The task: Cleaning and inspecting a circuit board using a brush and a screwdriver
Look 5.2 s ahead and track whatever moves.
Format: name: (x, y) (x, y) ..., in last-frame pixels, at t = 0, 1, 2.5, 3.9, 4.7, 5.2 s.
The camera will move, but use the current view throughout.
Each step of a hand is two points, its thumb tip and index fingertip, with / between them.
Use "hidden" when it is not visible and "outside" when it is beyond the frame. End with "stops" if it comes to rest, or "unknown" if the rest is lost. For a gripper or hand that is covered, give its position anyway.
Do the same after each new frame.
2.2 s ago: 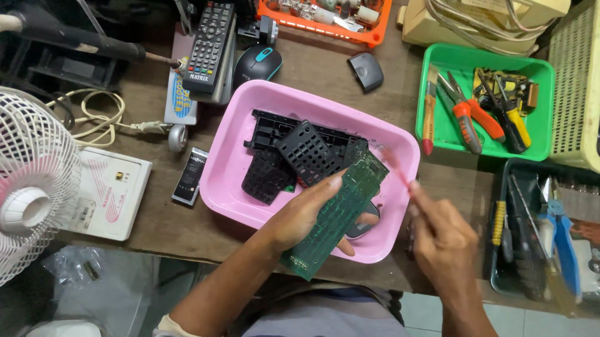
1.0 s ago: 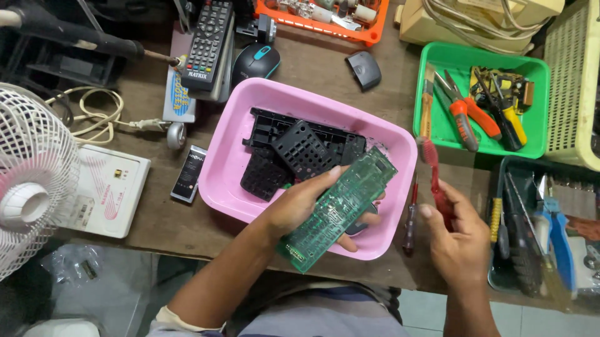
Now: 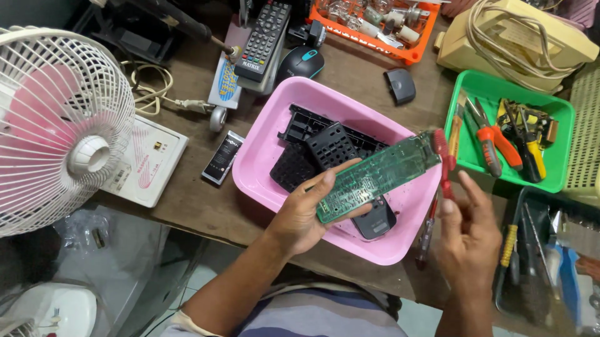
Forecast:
green circuit board: (379, 177) (388, 174) (358, 170) (340, 151) (349, 125) (360, 133)
red toothbrush: (446, 183) (423, 194) (440, 171) (362, 234) (388, 215) (412, 212)
left hand: (332, 174)/(357, 163) (347, 167)/(373, 158) (303, 178)/(345, 146) (307, 123)/(378, 137) (316, 96)/(379, 107) (328, 100)/(393, 113)
right hand: (447, 204)/(465, 175) (425, 212)/(424, 188) (417, 202)/(425, 188) (369, 254)/(362, 223) (393, 241)/(389, 208) (419, 236)/(417, 207)

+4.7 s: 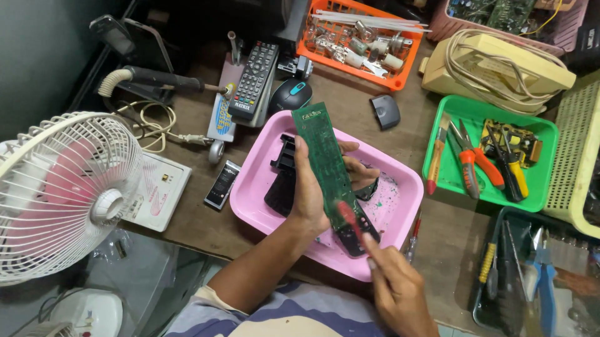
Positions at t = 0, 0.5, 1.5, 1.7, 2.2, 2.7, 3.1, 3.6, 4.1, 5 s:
green circuit board: (327, 167) (336, 175) (327, 168) (322, 162) (378, 186) (386, 208) (377, 214) (381, 170) (375, 159) (381, 166)
red toothbrush: (366, 242) (388, 239) (369, 248) (367, 249) (448, 234) (468, 221) (463, 215) (460, 208) (407, 215) (375, 207)
left hand: (297, 143)/(355, 149) (306, 148)/(366, 156) (305, 134)/(358, 160) (298, 133)/(347, 150) (388, 215)/(370, 168) (312, 184)/(317, 183) (363, 237)/(364, 197) (357, 190)/(366, 186) (351, 176)/(362, 172) (381, 211)/(385, 197)
right hand: (370, 265)/(366, 237) (394, 260)/(392, 235) (370, 261)/(369, 238) (365, 260)/(364, 237) (422, 244)/(427, 236) (439, 223)/(446, 227) (431, 218)/(434, 218) (454, 217)/(443, 202) (410, 226)/(406, 214) (373, 221)/(375, 189)

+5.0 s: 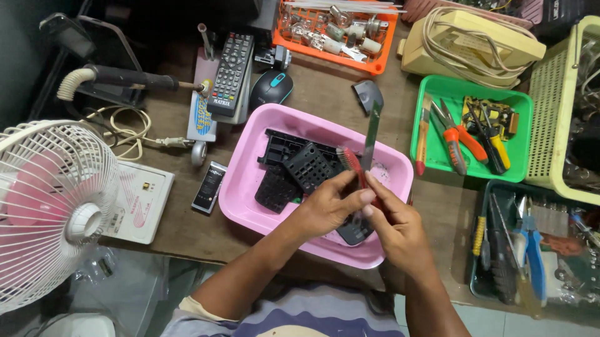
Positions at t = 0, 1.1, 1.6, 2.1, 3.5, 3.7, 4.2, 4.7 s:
green circuit board: (369, 150) (344, 155) (345, 153) (351, 154) (340, 148) (349, 160) (349, 179) (353, 187)
red toothbrush: (368, 192) (388, 205) (365, 238) (364, 218) (377, 238) (376, 226) (390, 204) (391, 222)
left hand: (375, 195)/(376, 181) (320, 153)/(362, 172) (321, 155)/(358, 173) (328, 157)/(364, 162) (312, 150)/(352, 170) (322, 161)/(360, 176) (323, 174)/(359, 194) (330, 176)/(361, 195)
right hand: (368, 206)/(366, 174) (393, 222)/(388, 203) (376, 250)/(360, 232) (369, 231)/(359, 212) (390, 252)/(373, 231) (388, 241)/(374, 222) (407, 225)/(389, 201) (405, 239)/(390, 220)

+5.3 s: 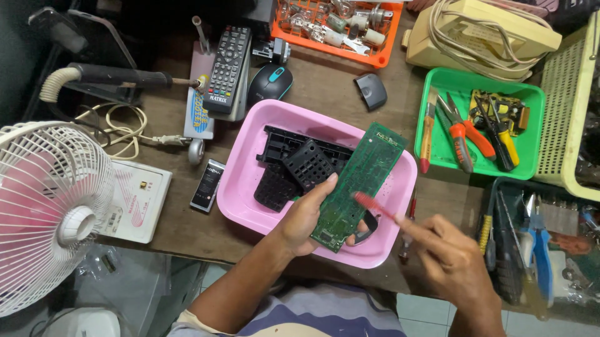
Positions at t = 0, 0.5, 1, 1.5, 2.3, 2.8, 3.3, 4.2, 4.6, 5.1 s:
green circuit board: (358, 187) (363, 176) (367, 173) (362, 167) (337, 128) (325, 139) (335, 134) (334, 121) (340, 123) (343, 124)
red toothbrush: (400, 222) (383, 220) (375, 225) (373, 242) (434, 210) (430, 217) stops
red screwdriver with clear handle: (409, 223) (409, 223) (409, 223) (409, 223) (409, 223) (409, 223) (438, 236) (361, 235) (365, 226) (362, 226)
left hand: (335, 176)/(366, 200) (343, 167)/(377, 185) (347, 166)/(381, 194) (341, 160)/(379, 188) (313, 134)/(347, 134) (304, 141)/(339, 138) (316, 133)/(347, 132) (311, 127)/(344, 122) (318, 130)/(349, 123) (319, 131)/(351, 125)
right hand: (419, 240)/(399, 217) (405, 237)/(382, 216) (392, 240)/(372, 222) (389, 252)/(369, 239) (440, 235)/(450, 222) (414, 242)/(413, 226) (427, 231)/(445, 229) (368, 223)/(376, 220) stops

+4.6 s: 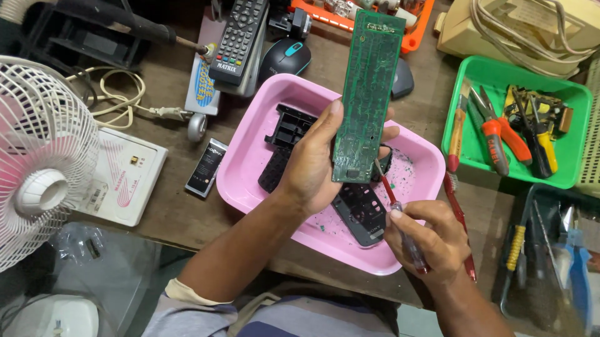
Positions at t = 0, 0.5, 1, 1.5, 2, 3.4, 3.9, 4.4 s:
green circuit board: (367, 97) (370, 99) (371, 99) (374, 103) (377, 106) (387, 116) stops
red screwdriver with clear handle: (400, 213) (397, 215) (390, 222) (391, 220) (396, 215) (383, 220) (387, 225) (383, 229)
left hand: (340, 103)/(376, 99) (340, 105)/(378, 102) (342, 106)/(379, 105) (344, 109)/(381, 110) (348, 111)/(384, 110) (359, 121)/(393, 129) (356, 119)/(390, 126) (356, 119)/(389, 125)
right hand: (388, 217)/(395, 216) (389, 220)/(393, 218) (383, 226)/(386, 225) (385, 222)/(388, 222) (386, 221)/(393, 219) (378, 227)/(383, 223) (380, 229)/(386, 228) (382, 230)/(382, 231)

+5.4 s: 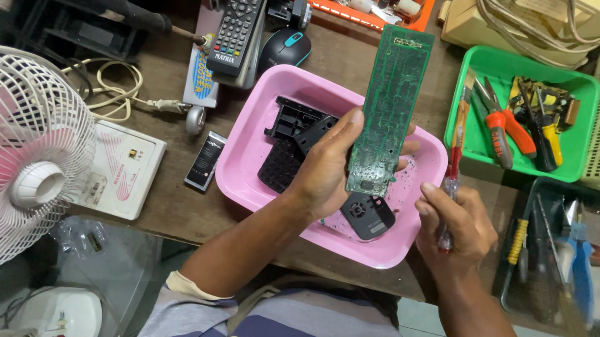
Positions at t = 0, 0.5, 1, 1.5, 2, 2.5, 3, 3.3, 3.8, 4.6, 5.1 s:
green circuit board: (390, 111) (393, 118) (357, 137) (329, 172) (322, 188) (321, 187) (322, 185) (326, 182) (341, 165) (337, 162) (337, 161)
red screwdriver with clear handle: (452, 183) (442, 174) (441, 174) (432, 168) (416, 164) (413, 164) (412, 165) (434, 159) (421, 185) (386, 214) (398, 210)
left hand: (361, 114)/(394, 122) (372, 127)/(394, 104) (347, 158)/(355, 112) (319, 199)/(328, 174) (317, 201)/(339, 196) (319, 202)/(343, 207) (318, 201)/(343, 204) (322, 197)/(349, 214) (338, 180)/(362, 186) (336, 176)/(356, 171) (336, 174)/(356, 167)
right hand: (424, 204)/(429, 188) (383, 207)/(423, 178) (384, 221)/(426, 182) (391, 213)/(408, 174) (387, 212)/(394, 166) (386, 209)/(394, 166) (387, 209)/(394, 166) (394, 207)/(412, 159) (412, 208)/(449, 179) (388, 232)/(398, 227) (397, 227)/(406, 225)

